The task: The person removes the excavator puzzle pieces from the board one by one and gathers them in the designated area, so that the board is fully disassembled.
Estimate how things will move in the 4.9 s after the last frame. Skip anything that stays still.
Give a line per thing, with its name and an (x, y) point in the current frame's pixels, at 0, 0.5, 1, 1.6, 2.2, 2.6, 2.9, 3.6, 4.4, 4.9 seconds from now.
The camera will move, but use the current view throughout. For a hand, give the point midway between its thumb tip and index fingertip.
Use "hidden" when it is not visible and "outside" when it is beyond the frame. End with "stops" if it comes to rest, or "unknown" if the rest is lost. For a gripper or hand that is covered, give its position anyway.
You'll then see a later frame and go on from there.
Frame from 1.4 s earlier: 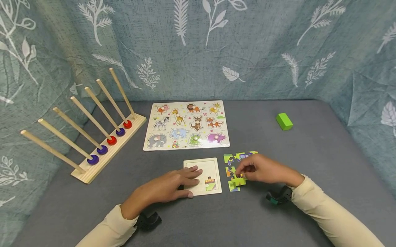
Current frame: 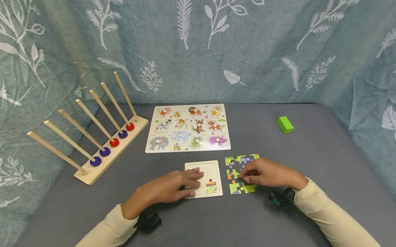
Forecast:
orange and green jigsaw piece: (211, 187) (211, 187) (211, 187) (211, 187) (211, 186) (212, 186) (212, 186) (211, 187) (223, 180) (239, 182)
right hand: (233, 178) (213, 178) (207, 178) (205, 177) (204, 177) (203, 178) (204, 177) (202, 180) (213, 174) (230, 176)

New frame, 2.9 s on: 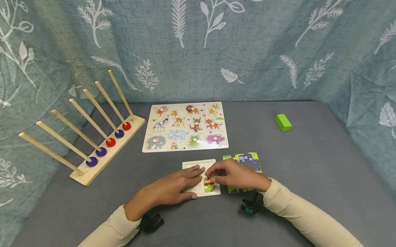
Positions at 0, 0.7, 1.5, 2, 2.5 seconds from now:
orange and green jigsaw piece: (209, 185) (208, 186) (220, 179) (236, 182) (249, 180)
right hand: (201, 176) (199, 180) (210, 173) (227, 175) (238, 175)

